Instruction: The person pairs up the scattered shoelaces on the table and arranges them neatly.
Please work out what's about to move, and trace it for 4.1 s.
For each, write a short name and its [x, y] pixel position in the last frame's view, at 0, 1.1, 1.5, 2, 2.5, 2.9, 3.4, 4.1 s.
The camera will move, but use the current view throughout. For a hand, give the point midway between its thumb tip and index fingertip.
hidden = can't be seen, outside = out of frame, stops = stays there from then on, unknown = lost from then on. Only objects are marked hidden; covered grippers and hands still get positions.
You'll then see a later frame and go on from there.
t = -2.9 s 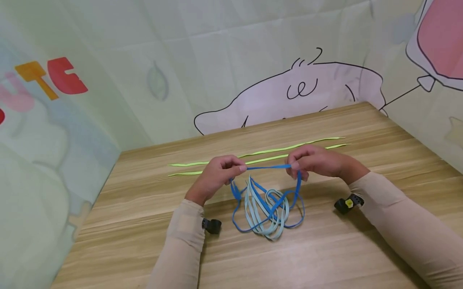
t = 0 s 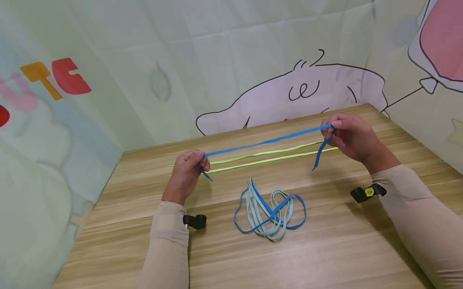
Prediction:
blue shoelace: [268, 141] [266, 139] [266, 140] [268, 143] [270, 146] [268, 150] [268, 154] [268, 162]
left hand: [195, 158] [191, 153] [189, 153] [192, 159] [192, 161] [191, 165] [192, 168] [190, 173]
right hand: [321, 131] [322, 128] [327, 130] [330, 129] [332, 130] [329, 133] [325, 139] [325, 144]

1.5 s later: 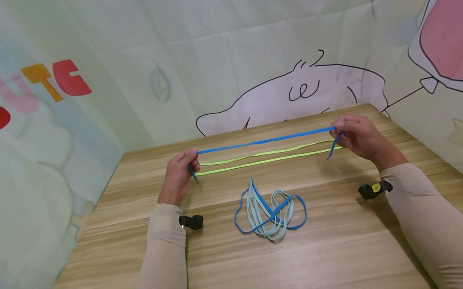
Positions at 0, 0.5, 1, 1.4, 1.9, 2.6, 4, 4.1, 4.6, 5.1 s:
blue shoelace: [266, 140] [268, 143] [270, 146] [268, 150] [269, 155] [269, 163] [267, 169] stops
left hand: [189, 154] [192, 159] [192, 162] [191, 166] [192, 169] [190, 174] [183, 175] [183, 176] [178, 173] [173, 172]
right hand: [327, 130] [330, 129] [332, 130] [329, 133] [325, 139] [325, 144] [331, 144] [331, 143] [335, 142] [334, 141]

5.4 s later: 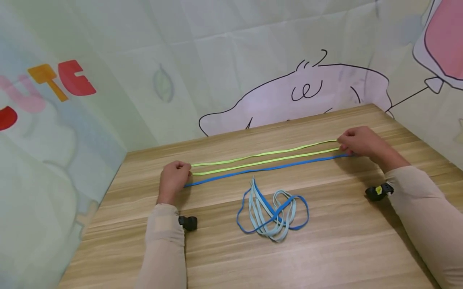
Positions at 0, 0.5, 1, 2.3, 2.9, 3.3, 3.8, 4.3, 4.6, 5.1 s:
blue shoelace: [275, 215] [275, 215] [275, 215] [281, 220] [285, 207] [290, 197] [294, 185] [289, 177] [283, 170] [278, 163]
pale blue shoelaces: [271, 220] [271, 220] [271, 220] [278, 229] [285, 226] stops
left hand: [182, 166] [211, 169] [241, 180] [250, 195] [267, 192] [279, 185] [277, 198] [257, 185] [243, 174] [224, 170]
right hand: [328, 142] [303, 150] [284, 175] unknown

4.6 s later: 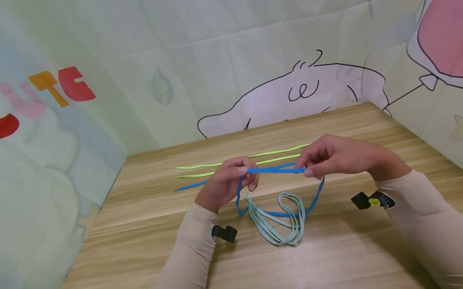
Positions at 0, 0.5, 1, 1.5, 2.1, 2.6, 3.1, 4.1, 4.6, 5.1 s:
blue shoelace: [279, 170] [275, 163] [274, 157] [273, 153] [268, 150] [264, 149] [261, 149] [261, 149] [263, 151] [265, 155]
left hand: [238, 174] [220, 170] [214, 167] [212, 162] [202, 159] [193, 159] [186, 160] [184, 161] [187, 163] [190, 166]
right hand: [294, 172] [302, 163] [307, 158] [310, 152] [312, 147] [313, 146] [314, 146] [318, 139] [318, 141] [324, 146]

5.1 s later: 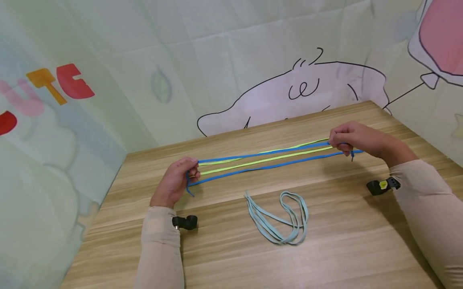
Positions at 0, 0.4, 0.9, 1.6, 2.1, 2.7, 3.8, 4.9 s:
blue shoelace: [265, 153] [268, 158] [270, 163] [273, 173] stops
left hand: [190, 164] [193, 167] [194, 171] [196, 183] [194, 186] [192, 186] [188, 179] [183, 175]
right hand: [325, 144] [326, 152] [329, 156] [332, 161] [332, 162] [333, 161] [335, 152] [331, 142]

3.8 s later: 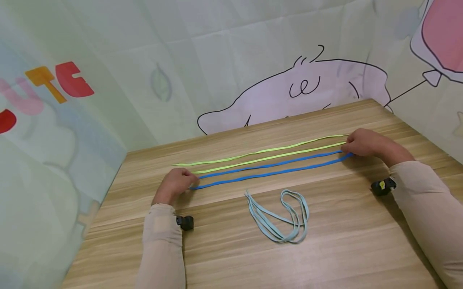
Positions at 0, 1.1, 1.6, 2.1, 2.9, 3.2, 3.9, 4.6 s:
left hand: [188, 178] [183, 173] [196, 167] [223, 171] [260, 209] [260, 211] [259, 212] [264, 208]
right hand: [336, 150] [332, 141] [316, 144] [296, 157] [296, 161] [297, 161] [283, 177] [286, 190]

